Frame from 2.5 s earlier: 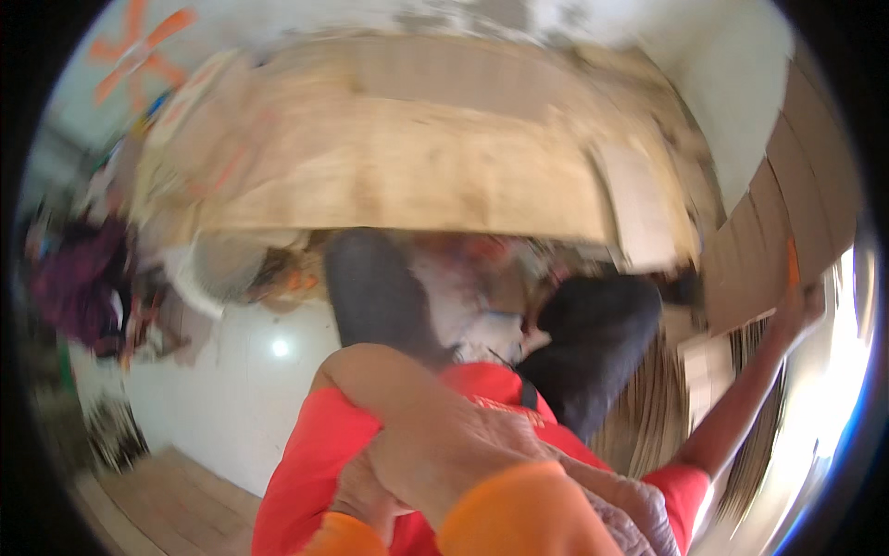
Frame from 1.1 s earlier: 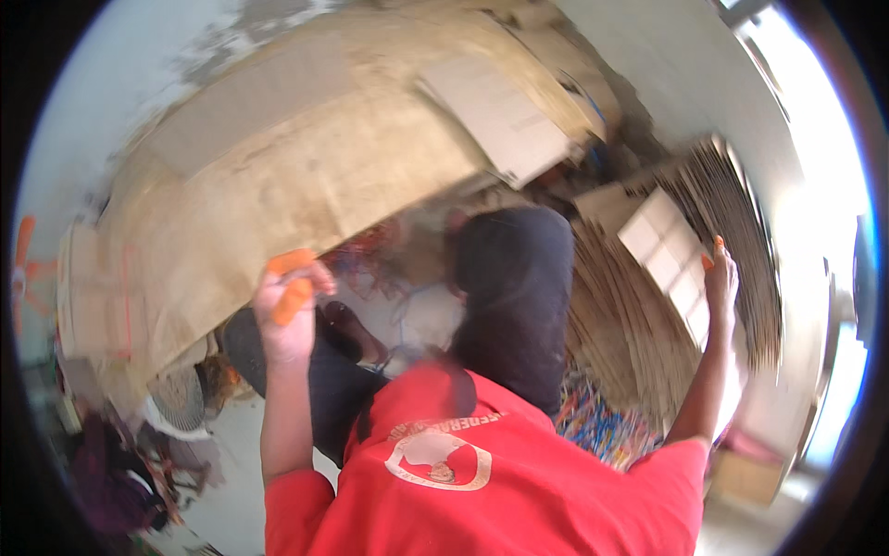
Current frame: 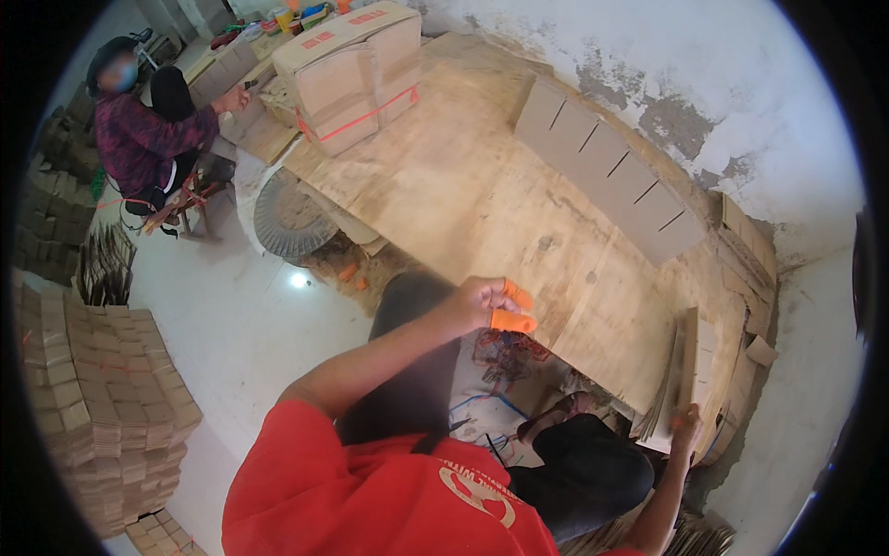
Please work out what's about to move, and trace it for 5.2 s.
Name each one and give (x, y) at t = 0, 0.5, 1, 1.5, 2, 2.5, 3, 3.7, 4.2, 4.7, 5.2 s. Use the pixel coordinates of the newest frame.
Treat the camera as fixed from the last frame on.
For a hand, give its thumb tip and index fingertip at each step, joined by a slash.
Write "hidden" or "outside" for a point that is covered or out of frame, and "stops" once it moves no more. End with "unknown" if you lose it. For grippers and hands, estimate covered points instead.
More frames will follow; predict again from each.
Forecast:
short slotted cardboard strip: (690, 364) (764, 263) (748, 261) (749, 269) (738, 270) (740, 280) (727, 261) (733, 253) (734, 255) (727, 257) (729, 262)
long slotted cardboard strip: (604, 170) (604, 170) (602, 171) (618, 181) (586, 199) (568, 208) (581, 250) (605, 298) (606, 299) (596, 304) (592, 306)
long slotted cardboard strip: hidden hidden hidden hidden (626, 177) (626, 177) (626, 177) (609, 169) (611, 167) (606, 177) (613, 211)
left hand: (524, 319)/(528, 303) (633, 206)/(638, 173) (646, 192)/(661, 175) (659, 190)/(664, 190) (645, 235)/(646, 237) (641, 242)/(640, 242) (655, 287)/(660, 291) (646, 189)/(660, 178) (653, 181)/(662, 182) (652, 206)/(656, 210) (669, 236)/(670, 235)
right hand: (688, 417)/(697, 401) (738, 334)/(784, 315) (716, 315)/(760, 300) (716, 314)/(760, 305) (703, 314)/(746, 299) (707, 315)/(751, 300) (684, 321)/(722, 286) (679, 329)/(721, 297) (684, 322)/(729, 296) (679, 328)/(716, 293) (675, 335)/(715, 300)

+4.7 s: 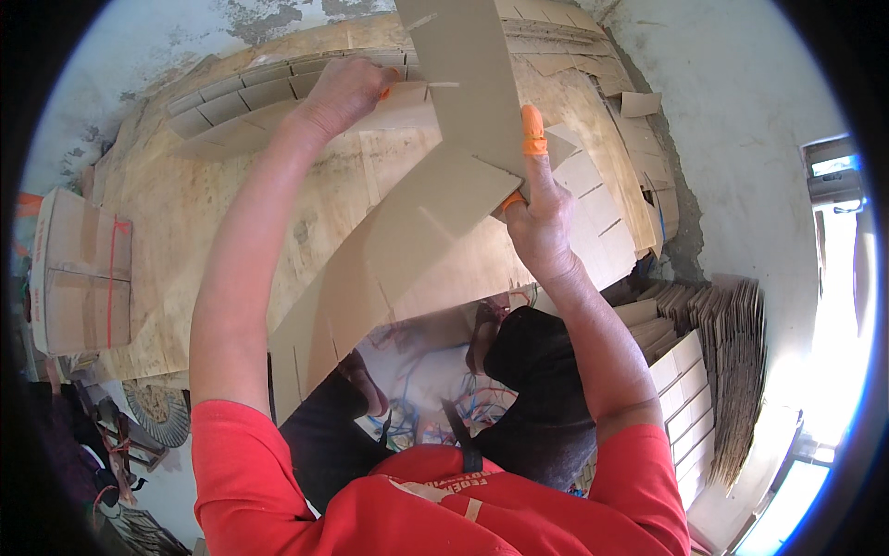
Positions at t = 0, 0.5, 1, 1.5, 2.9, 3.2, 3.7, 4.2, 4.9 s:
short slotted cardboard strip: (465, 81) (470, 79) (472, 77) (467, 73) (477, 116) (459, 181) (499, 222) (499, 225) hidden
long slotted cardboard strip: (382, 261) (381, 266) (385, 271) (407, 267) (409, 300) (390, 314) (427, 294) (413, 275) (364, 299)
long slotted cardboard strip: (285, 122) (302, 161) (359, 201) (376, 213) (384, 249) (357, 272) (384, 249) (380, 232) (283, 260)
long slotted cardboard strip: (278, 83) (278, 83) (278, 83) (293, 97) (292, 158) (268, 254) (351, 230) (358, 217) (267, 252)
short slotted cardboard strip: (593, 208) (593, 208) (593, 208) (593, 208) (593, 208) (593, 208) (593, 208) (594, 203) (510, 220)
left hand: (370, 88)/(377, 87) (404, 104)/(403, 103) (385, 88)/(369, 59) (362, 65)/(363, 54) (404, 92)/(413, 89) (422, 156)/(415, 134) (350, 313)/(342, 312) (339, 296)/(339, 285) (359, 285)/(355, 280)
right hand: (507, 188)/(517, 116) (510, 197)/(523, 125) (520, 208)/(525, 140) (518, 204)/(526, 136) (550, 255)/(543, 184) (519, 258)/(500, 197) (587, 235)/(619, 207) (600, 248)/(601, 244) (619, 231)/(614, 202)

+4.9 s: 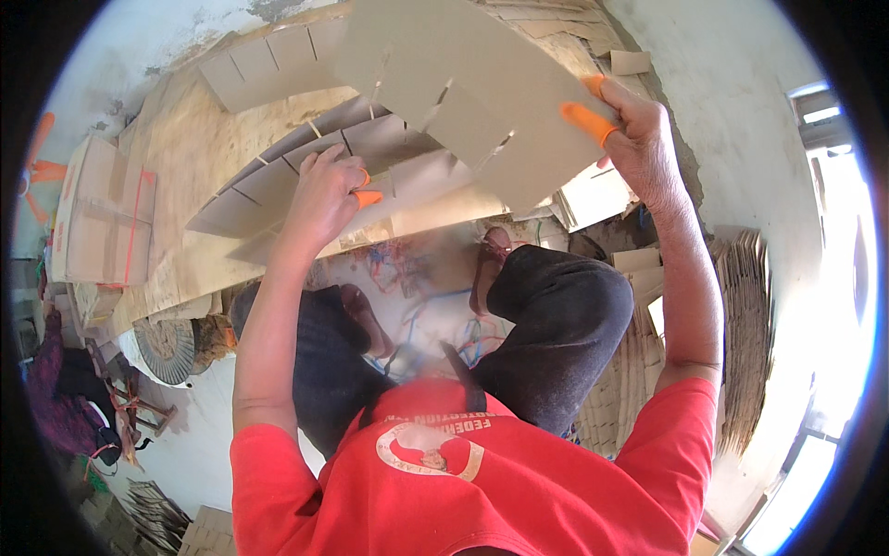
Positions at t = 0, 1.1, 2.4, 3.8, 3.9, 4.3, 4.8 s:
short slotted cardboard strip: hidden hidden (467, 117) (475, 127) (475, 127) (481, 125) (487, 122)
long slotted cardboard strip: (294, 170) (334, 160) (330, 168) (335, 167) (335, 167) (308, 186) (299, 191)
long slotted cardboard strip: (282, 146) (274, 151) (262, 149) (299, 136) (299, 136) (267, 154) (266, 163)
short slotted cardboard strip: (465, 86) (451, 110) (419, 124) (426, 144) (426, 144) (428, 141) (432, 137)
short slotted cardboard strip: (594, 195) (594, 195) (594, 195) (585, 91) (567, 94) (393, 124) (371, 144)
left hand: (359, 192)/(356, 189) (353, 141)/(347, 122) (324, 106)/(327, 99) (346, 229)/(326, 193) (346, 227)/(329, 194) (339, 218)/(351, 201) (350, 212)/(361, 198)
right hand: (576, 114)/(568, 92) (537, 146)/(538, 95) (488, 186)/(464, 129) (622, 112)/(627, 71) (613, 103)/(620, 56) (473, 117)/(462, 61) (423, 151)/(408, 119)

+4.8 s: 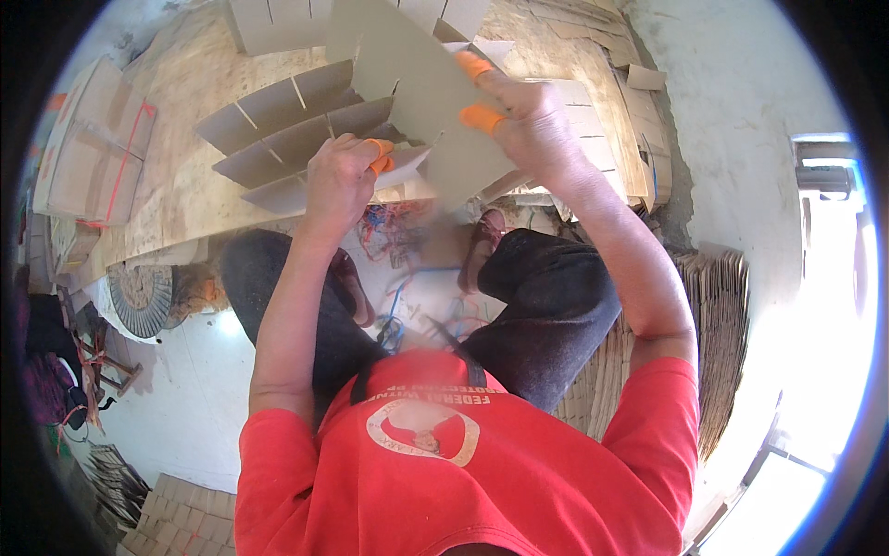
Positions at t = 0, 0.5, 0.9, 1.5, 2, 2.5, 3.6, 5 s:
long slotted cardboard strip: (386, 170) (410, 167) (416, 165) (416, 165) (369, 171) (362, 174) (391, 157) (391, 157)
long slotted cardboard strip: (322, 135) (354, 122) (382, 111) (382, 111) (336, 123) (295, 133) (364, 110) (364, 110)
long slotted cardboard strip: (294, 100) (322, 91) (352, 74) (352, 74) (305, 85) (263, 104) (331, 74) (331, 74)
short slotted cardboard strip: (417, 97) (412, 118) (413, 125) (413, 125) (410, 121) hidden (419, 119) (419, 119)
short slotted cardboard strip: (583, 136) (583, 136) (583, 136) (598, 125) (568, 86) (362, 95) (358, 137) (358, 137)
short slotted cardboard strip: hidden hidden hidden (605, 180) (605, 180) (605, 180) (577, 142) (583, 110)
left hand: (372, 164)/(387, 152) (380, 155)/(384, 142) (381, 159)/(375, 134) (359, 159)/(351, 130) (318, 177)/(311, 158) (328, 171)/(331, 162) (310, 186)/(292, 152) (291, 197)/(271, 170)
right hand: (467, 114)/(458, 82) (444, 157)/(421, 103) (573, 149)/(603, 131) (607, 182)/(609, 183) (619, 92)/(642, 37) (440, 106)/(430, 56) (554, 195)/(583, 184) (621, 155)/(624, 158)

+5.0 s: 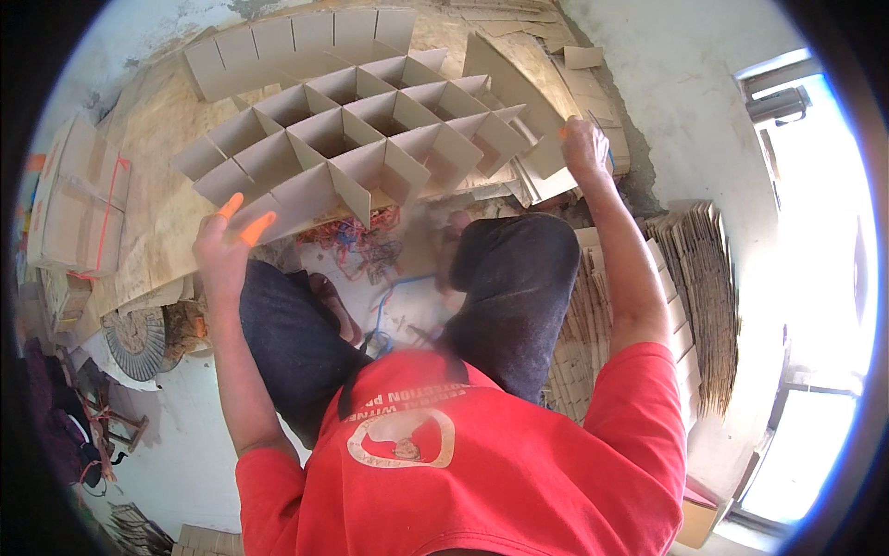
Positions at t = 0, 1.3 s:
long slotted cardboard strip: (347, 174) (296, 215)
long slotted cardboard strip: (317, 136) (228, 181)
long slotted cardboard strip: (282, 107) (202, 159)
short slotted cardboard strip: (521, 97) (232, 150)
right hand: (566, 132)/(569, 134) (310, 116)/(306, 83)

